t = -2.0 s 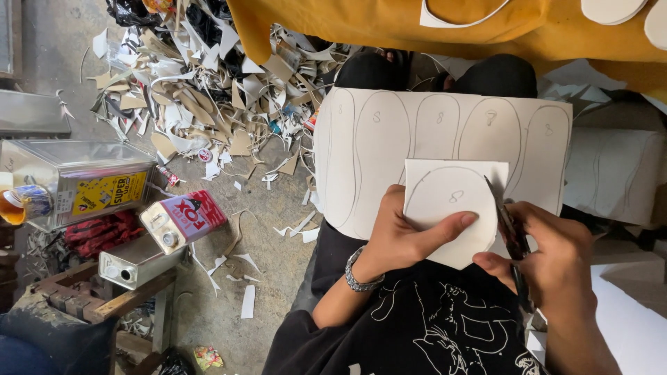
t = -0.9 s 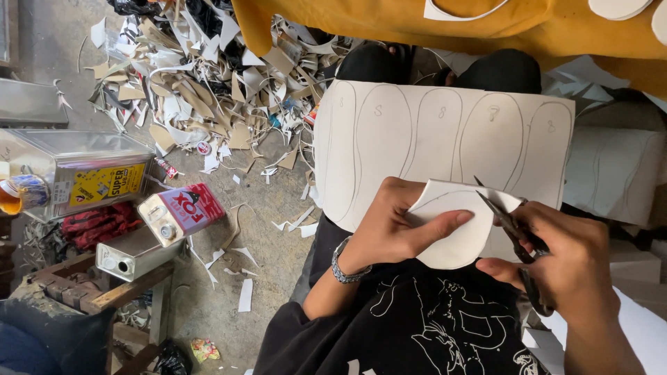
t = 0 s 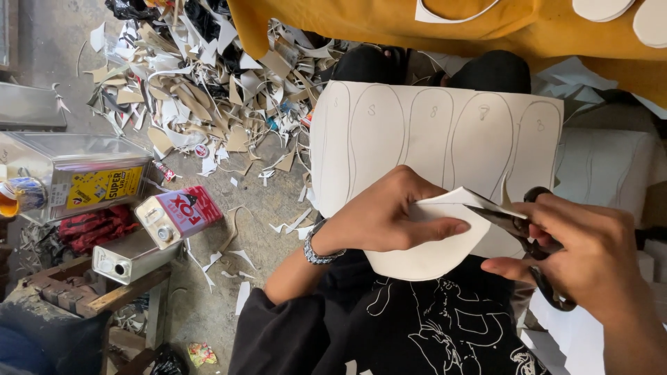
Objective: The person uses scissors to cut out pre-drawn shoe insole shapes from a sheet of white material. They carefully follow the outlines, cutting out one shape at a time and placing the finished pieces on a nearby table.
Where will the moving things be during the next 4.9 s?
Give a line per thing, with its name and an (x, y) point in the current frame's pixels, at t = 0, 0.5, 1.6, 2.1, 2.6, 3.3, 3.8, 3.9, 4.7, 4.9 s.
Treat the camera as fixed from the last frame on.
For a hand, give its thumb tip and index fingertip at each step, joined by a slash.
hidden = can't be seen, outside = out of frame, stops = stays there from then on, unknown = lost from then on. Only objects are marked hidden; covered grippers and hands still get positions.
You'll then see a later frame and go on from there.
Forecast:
dark metal scissors: (524, 231) (522, 235) (511, 240) (519, 239) (521, 238) (517, 233) (518, 229) (517, 229) (516, 228) (513, 233)
white insole piece marked 8: (432, 237) (420, 246) (383, 212) (372, 205) (370, 187) (379, 172) (394, 156) (400, 159) (421, 157) (417, 164)
left hand: (457, 233)/(450, 227) (455, 240)/(430, 243) (443, 216)/(451, 204) (423, 216)/(451, 209) (427, 219)/(450, 203) (446, 237)/(448, 219) (449, 212)/(448, 201) (447, 212)/(446, 203) (426, 196)/(424, 201) (434, 192)/(430, 210)
right hand: (481, 266)/(521, 226) (478, 279)/(509, 225) (466, 261)/(503, 236) (475, 265)/(505, 228) (477, 270)/(511, 228) (473, 263)/(511, 230) (474, 262)/(514, 219) (475, 258)/(513, 222) (478, 264)/(520, 230) (468, 266)/(507, 224)

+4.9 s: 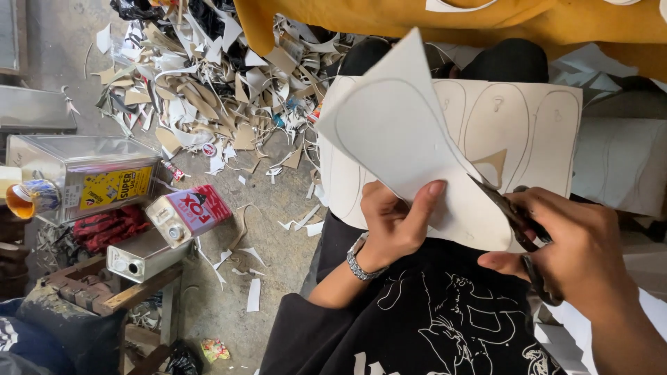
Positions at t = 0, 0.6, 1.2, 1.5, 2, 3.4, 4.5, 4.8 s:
dark metal scissors: (519, 225) (517, 224) (517, 228) (515, 229) (516, 225) (521, 208) (534, 218) (523, 218)
white insole piece marked 8: (417, 156) (427, 160) (433, 161) (442, 161) (455, 165) (469, 167) (491, 179) (480, 183)
left hand: (435, 185)/(431, 203) (444, 193)/(436, 208) (457, 201)/(447, 217) (462, 204)/(457, 215) (475, 211)/(465, 222) (480, 219)/(471, 226) (491, 187)/(482, 193) (483, 186)/(472, 194)
right hand: (473, 259)/(513, 215) (470, 268)/(511, 213) (470, 260)/(509, 219) (469, 258)/(502, 215) (468, 263)/(502, 215) (477, 238)/(513, 210) (482, 242)/(524, 213) (477, 240)/(512, 204)

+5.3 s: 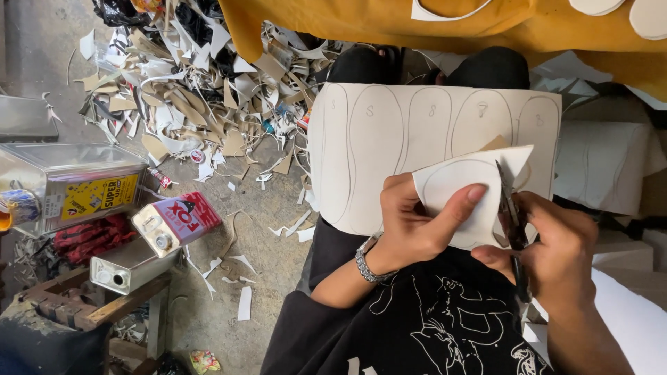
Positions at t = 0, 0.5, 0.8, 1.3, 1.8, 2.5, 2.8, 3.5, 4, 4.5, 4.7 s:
dark metal scissors: (512, 218) (511, 223) (515, 227) (513, 226) (514, 224) (515, 218) (496, 225) (501, 228) (502, 235) (506, 239) (507, 238)
white insole piece marked 8: (464, 193) (458, 203) (454, 207) (441, 216) (429, 227) (413, 200) (401, 184) (394, 201) (375, 197) (373, 177) (381, 170)
left hand: (476, 194)/(469, 201) (471, 205)/(468, 198) (464, 211)/(459, 208) (454, 221)/(457, 205) (450, 226)/(455, 208) (427, 210)/(452, 191) (462, 198)/(463, 195) (469, 219)/(468, 213) (457, 222)/(456, 206) (452, 227)/(457, 215) (453, 224)/(456, 211)
right hand: (467, 251)/(505, 213) (466, 258)/(505, 225) (467, 261)/(506, 222) (467, 262)/(505, 218) (468, 263)/(508, 213) (468, 245)/(502, 201) (447, 247)/(476, 207) (459, 265)/(483, 222) (462, 275)/(490, 219) (468, 276)/(493, 214) (473, 283)/(501, 222)

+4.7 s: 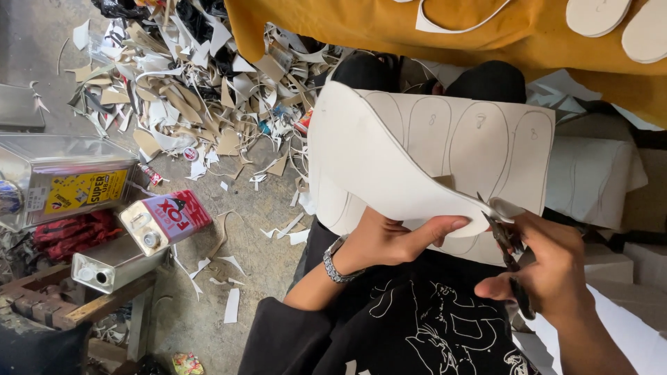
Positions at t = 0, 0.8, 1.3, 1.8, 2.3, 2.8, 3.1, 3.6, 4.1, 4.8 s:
dark metal scissors: (505, 245) (509, 238) (501, 234) (500, 237) (498, 239) (498, 236) (497, 232) (497, 231) (498, 231) (503, 229)
white insole piece marked 8: (386, 172) (398, 163) (379, 170) (389, 160) (385, 156) (392, 161) (393, 158) (400, 159) (407, 161) (422, 157)
left hand: (455, 229)/(459, 216) (452, 234)/(455, 220) (441, 206)/(439, 217) (438, 200)/(428, 223) (429, 194)/(419, 217) (434, 198)/(425, 220) (436, 199)/(427, 219) (447, 204)/(438, 222) (454, 209)/(450, 220) (461, 216)/(459, 222)
right hand: (471, 288)/(499, 229) (466, 274)/(499, 231) (456, 276)/(491, 225) (458, 278)/(491, 230) (460, 268)/(492, 233) (457, 266)/(493, 229) (456, 259)/(498, 234) (453, 262)/(495, 227) (455, 264)/(493, 223) (459, 255)/(499, 217)

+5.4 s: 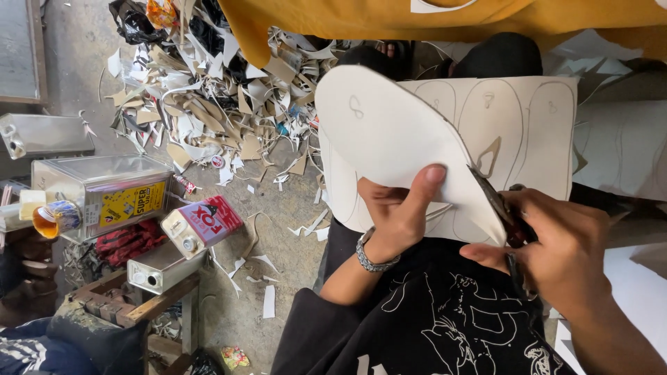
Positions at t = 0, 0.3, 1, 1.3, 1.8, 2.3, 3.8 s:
dark metal scissors: (509, 218) (509, 215) (507, 210) (503, 208) (507, 211) (508, 210) (532, 199)
white insole piece marked 8: (412, 149) (419, 156) (423, 154) (413, 150) (412, 148) (423, 152) (457, 172)
left hand: (449, 182)/(449, 192) (453, 184)/(451, 192) (448, 176)/(442, 201) (431, 170)/(412, 203) (436, 167)/(438, 188) (450, 173)/(448, 198) (475, 204)/(473, 194)
right hand: (455, 251)/(500, 205) (453, 249)/(500, 200) (453, 238)/(501, 194) (453, 242)/(499, 197) (455, 236)/(504, 205) (455, 237)/(503, 201) (477, 229)/(532, 202)

